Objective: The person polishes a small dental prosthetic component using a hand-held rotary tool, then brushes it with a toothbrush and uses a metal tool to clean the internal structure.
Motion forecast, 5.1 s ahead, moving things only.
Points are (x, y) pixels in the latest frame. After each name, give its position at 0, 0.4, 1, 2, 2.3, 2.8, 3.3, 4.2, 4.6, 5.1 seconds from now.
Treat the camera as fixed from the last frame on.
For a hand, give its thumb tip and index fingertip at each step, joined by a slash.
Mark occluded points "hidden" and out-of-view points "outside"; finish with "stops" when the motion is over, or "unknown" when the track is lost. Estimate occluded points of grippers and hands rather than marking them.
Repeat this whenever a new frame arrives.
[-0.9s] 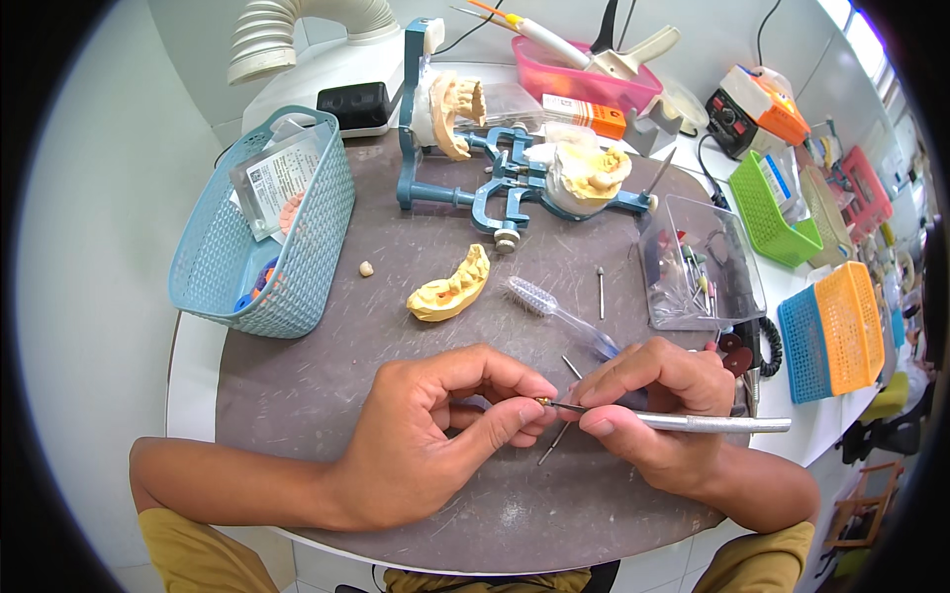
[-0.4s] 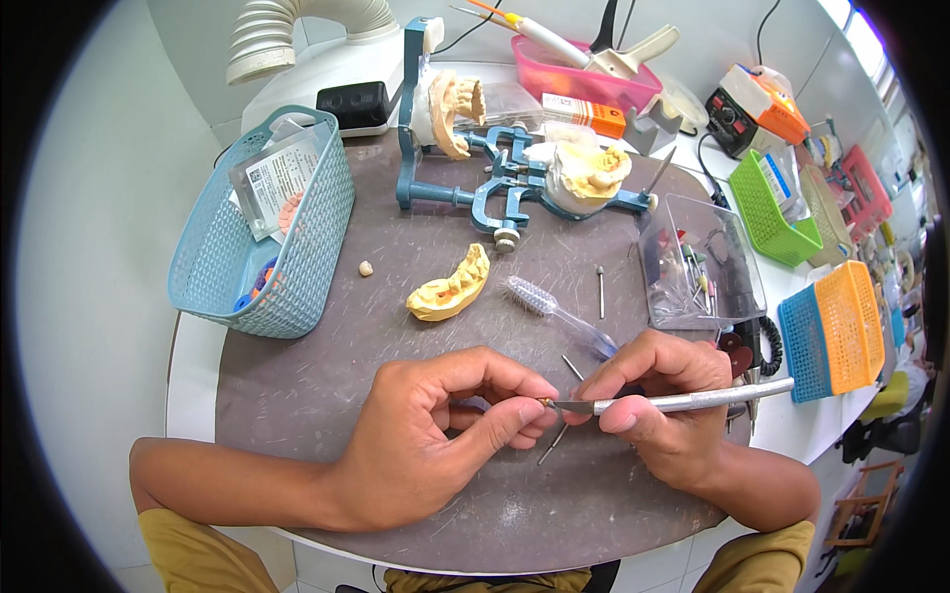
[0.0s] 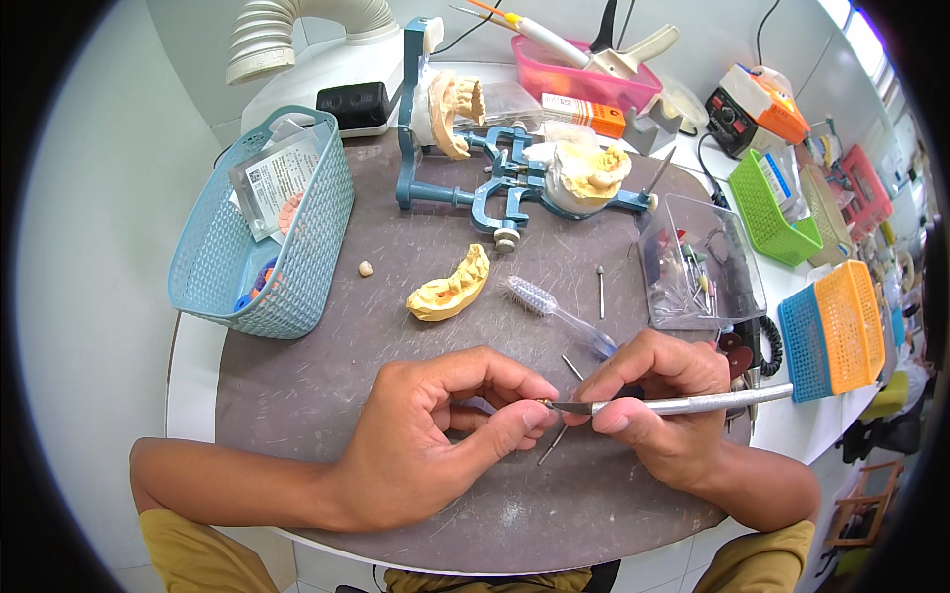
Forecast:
silver metal scalpel knife: (672, 405) (655, 436) (684, 440) (657, 467) stops
small dental prosthetic component: (546, 403) (541, 396) (527, 383) (545, 401) stops
left hand: (534, 414)/(542, 395) (530, 410)/(537, 385) (522, 389)/(527, 370) (531, 404)/(529, 381) stops
right hand: (575, 418)/(590, 400) (555, 431)/(585, 397) (580, 434)/(608, 407) (566, 439)/(603, 422) (564, 442)/(601, 427) stops

